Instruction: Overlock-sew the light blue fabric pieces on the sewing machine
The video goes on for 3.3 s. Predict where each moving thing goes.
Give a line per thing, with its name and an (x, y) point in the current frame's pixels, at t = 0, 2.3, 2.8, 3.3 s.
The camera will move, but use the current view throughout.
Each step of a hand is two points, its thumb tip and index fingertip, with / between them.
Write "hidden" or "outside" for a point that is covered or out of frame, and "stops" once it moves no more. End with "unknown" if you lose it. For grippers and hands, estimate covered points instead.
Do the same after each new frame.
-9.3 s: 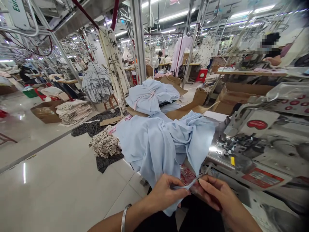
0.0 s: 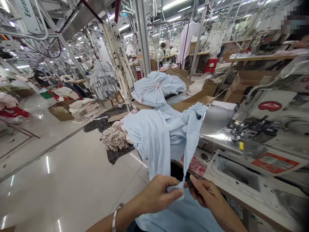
black thread snips: (192, 184) (214, 188) (203, 188) (191, 188)
light blue fabric piece: (159, 158) (178, 202) (178, 202) hidden
light blue fabric piece: hidden (168, 141) (178, 193) (173, 209)
left hand: (182, 192)/(169, 194) (170, 174)/(168, 179) (199, 154)/(203, 164) (178, 174)/(174, 174)
right hand: (190, 175)/(187, 194) (193, 169)/(198, 168) unknown

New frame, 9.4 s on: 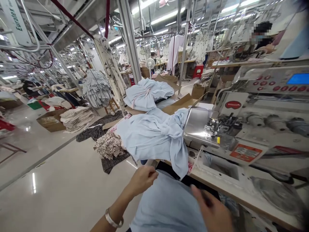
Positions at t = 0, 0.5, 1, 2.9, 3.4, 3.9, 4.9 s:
black thread snips: hidden hidden (192, 199) hidden hidden hidden (173, 189)
light blue fabric piece: (157, 140) (158, 192) (156, 185) (175, 213) (195, 203) (195, 203) hidden
light blue fabric piece: hidden hidden hidden (155, 139) (165, 171) (152, 182) (148, 182)
left hand: (156, 174)/(154, 182) (175, 163)/(179, 172) (174, 187)/(169, 200) (147, 184)/(151, 175) (161, 158)/(162, 161) (167, 189)/(165, 197) (164, 201)/(159, 209)

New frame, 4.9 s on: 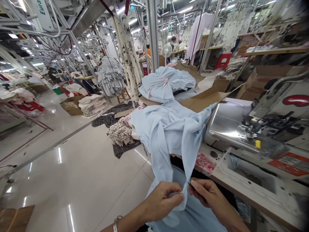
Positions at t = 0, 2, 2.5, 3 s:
black thread snips: (192, 186) (248, 209) (232, 213) (217, 217)
light blue fabric piece: (165, 174) (237, 221) stops
light blue fabric piece: hidden (177, 134) (177, 153) (177, 173)
left hand: (182, 197)/(177, 202) (190, 156)/(183, 170) (180, 183)/(177, 196) (190, 185)/(190, 184)
right hand: (190, 179)/(192, 196) (230, 192)/(227, 193) unknown

